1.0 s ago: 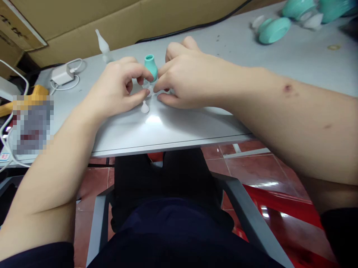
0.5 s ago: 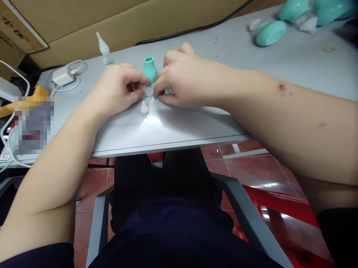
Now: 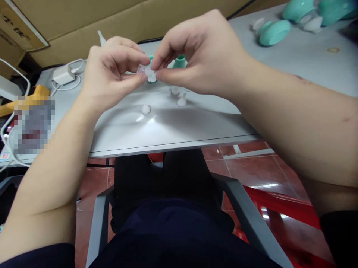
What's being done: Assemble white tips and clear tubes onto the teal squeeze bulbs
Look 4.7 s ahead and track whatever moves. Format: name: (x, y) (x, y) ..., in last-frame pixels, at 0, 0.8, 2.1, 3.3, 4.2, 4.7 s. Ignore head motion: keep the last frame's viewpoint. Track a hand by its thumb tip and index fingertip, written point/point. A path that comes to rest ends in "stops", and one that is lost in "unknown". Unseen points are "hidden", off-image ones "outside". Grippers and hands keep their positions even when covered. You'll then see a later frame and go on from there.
clear plastic tube: (147, 72) (148, 67) (148, 69) (148, 64) (151, 71) (151, 75)
left hand: (152, 90)/(149, 59) (153, 84)/(151, 51) (156, 96)/(153, 52) (150, 73)/(152, 47) (162, 83)/(153, 68) (162, 84)/(151, 75)
right hand: (157, 75)/(152, 73) (153, 66)/(154, 55) (153, 71)/(155, 63) (154, 69)/(158, 59) (159, 80)/(165, 70) (156, 84)/(167, 76)

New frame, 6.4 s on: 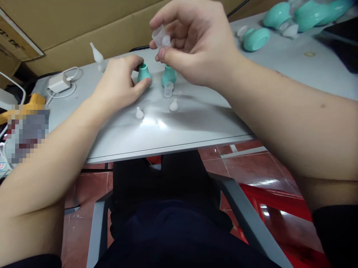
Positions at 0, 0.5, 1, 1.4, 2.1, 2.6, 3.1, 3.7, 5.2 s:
teal squeeze bulb: (144, 74) (143, 78) (137, 70) (136, 69) (133, 74) (135, 69) (135, 72) (135, 75) (122, 70)
clear plastic tube: (161, 39) (159, 45) (156, 52) (156, 46) (152, 59) (152, 57) (153, 61) (153, 68) (133, 53)
small white valve cap: (166, 40) hidden hidden hidden hidden hidden hidden hidden (132, 58)
left hand: (145, 89)/(138, 70) (148, 87)/(137, 72) (146, 74)/(144, 59) (148, 72)/(150, 61) (142, 79)/(150, 69) (141, 77)/(145, 57) (140, 81)/(147, 62) (142, 83)/(148, 64) (146, 73)/(136, 61)

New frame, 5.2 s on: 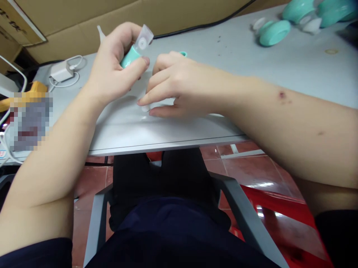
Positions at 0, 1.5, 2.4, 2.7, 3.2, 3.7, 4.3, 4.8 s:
teal squeeze bulb: (131, 57) (136, 67) (133, 69) (134, 69) (134, 69) (134, 62) (142, 74) (141, 74)
clear plastic tube: (144, 39) (153, 51) (150, 56) (150, 57) (150, 56) (149, 46) (139, 54) (136, 55)
white nozzle tip: (145, 106) (166, 40) (165, 47) (164, 51) (163, 49) (163, 35) (136, 39) (135, 39)
small white valve cap: (143, 44) (149, 54) (148, 57) (149, 57) (148, 57) (146, 46) hidden hidden
left hand: (156, 62)/(146, 49) (163, 67)/(157, 63) (163, 67)/(158, 57) (154, 70)/(163, 56) (167, 71)/(167, 53) (167, 56)/(165, 36) (158, 49)/(131, 37) (132, 75)/outside
right hand: (149, 112)/(143, 108) (167, 45)/(171, 34) (156, 66)/(164, 46) (160, 66)/(163, 49) (153, 63)/(159, 50) (165, 31)/(161, 32) (188, 4)/(177, 12) (193, 7)/(179, 10)

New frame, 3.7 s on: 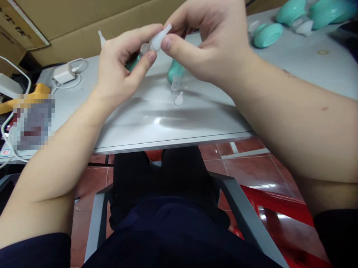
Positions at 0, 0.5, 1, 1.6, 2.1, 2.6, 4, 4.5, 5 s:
teal squeeze bulb: (133, 64) (141, 75) stops
clear plastic tube: (147, 49) (137, 57) stops
white nozzle tip: (159, 39) (135, 43) stops
white nozzle tip: (179, 99) (179, 99) (179, 99) (179, 99) (177, 100) (167, 98) (167, 84) (164, 87) (165, 92)
left hand: (164, 59)/(162, 39) (156, 51)/(131, 40) (132, 76)/(126, 4) (167, 95)/(181, 83) (170, 102)/(182, 99) (161, 99)/(166, 98) (158, 91)/(164, 87) (165, 96)/(163, 90) (162, 100)/(163, 94)
right hand: (161, 36)/(159, 36) (183, 10)/(173, 17) (187, 13)/(175, 16) (198, 76)/(194, 78) (194, 83)/(192, 83) (194, 84)/(193, 83) (177, 85)/(176, 84) (168, 93)/(173, 86) (169, 95)/(175, 89)

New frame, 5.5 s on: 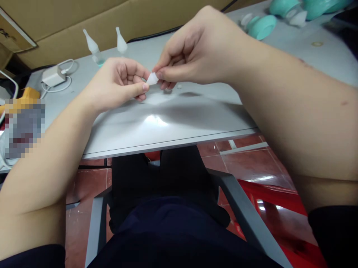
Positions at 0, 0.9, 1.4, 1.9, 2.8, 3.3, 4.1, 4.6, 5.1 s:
white nozzle tip: (152, 79) (148, 91) (129, 97) (137, 95) (141, 61) (142, 59) (144, 69) (143, 78) (151, 100)
left hand: (156, 93)/(151, 84) (146, 98)/(148, 93) (124, 101)/(125, 99) (139, 106)/(134, 99) (143, 72)/(139, 62) (141, 66)/(140, 60) (148, 74)/(143, 67) (152, 88)/(143, 75) (154, 101)/(156, 98)
right hand: (162, 74)/(157, 79) (170, 87)/(167, 93) unknown

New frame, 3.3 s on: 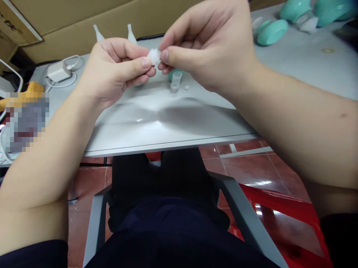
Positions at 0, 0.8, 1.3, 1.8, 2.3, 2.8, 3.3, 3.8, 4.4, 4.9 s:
white nozzle tip: (153, 57) (157, 67) (157, 76) (160, 99) stops
clear plastic tube: (176, 81) (176, 81) (176, 81) (176, 81) (176, 81) (174, 84) (161, 62) (159, 65) (157, 66) (156, 68)
small white valve cap: (187, 87) (187, 87) (187, 87) (187, 87) (183, 78) (177, 67) (170, 53) (166, 59) (162, 63) (161, 66)
left hand: (150, 64)/(151, 58) (158, 73)/(153, 65) (163, 87)/(155, 73) (161, 101)/(163, 98) (173, 76)/(184, 66) (172, 83)/(167, 85) (163, 53)/(155, 57) (163, 58)/(157, 55) (165, 60)/(158, 55) (167, 64)/(156, 58)
right hand: (161, 57)/(162, 52) (159, 73)/(165, 59) (160, 82)/(160, 68) (196, 50)/(194, 53) (191, 88)/(190, 85) (190, 87)/(188, 85) (165, 55)/(171, 49) (163, 62)/(168, 53) (155, 71)/(169, 55) (152, 73)/(166, 54)

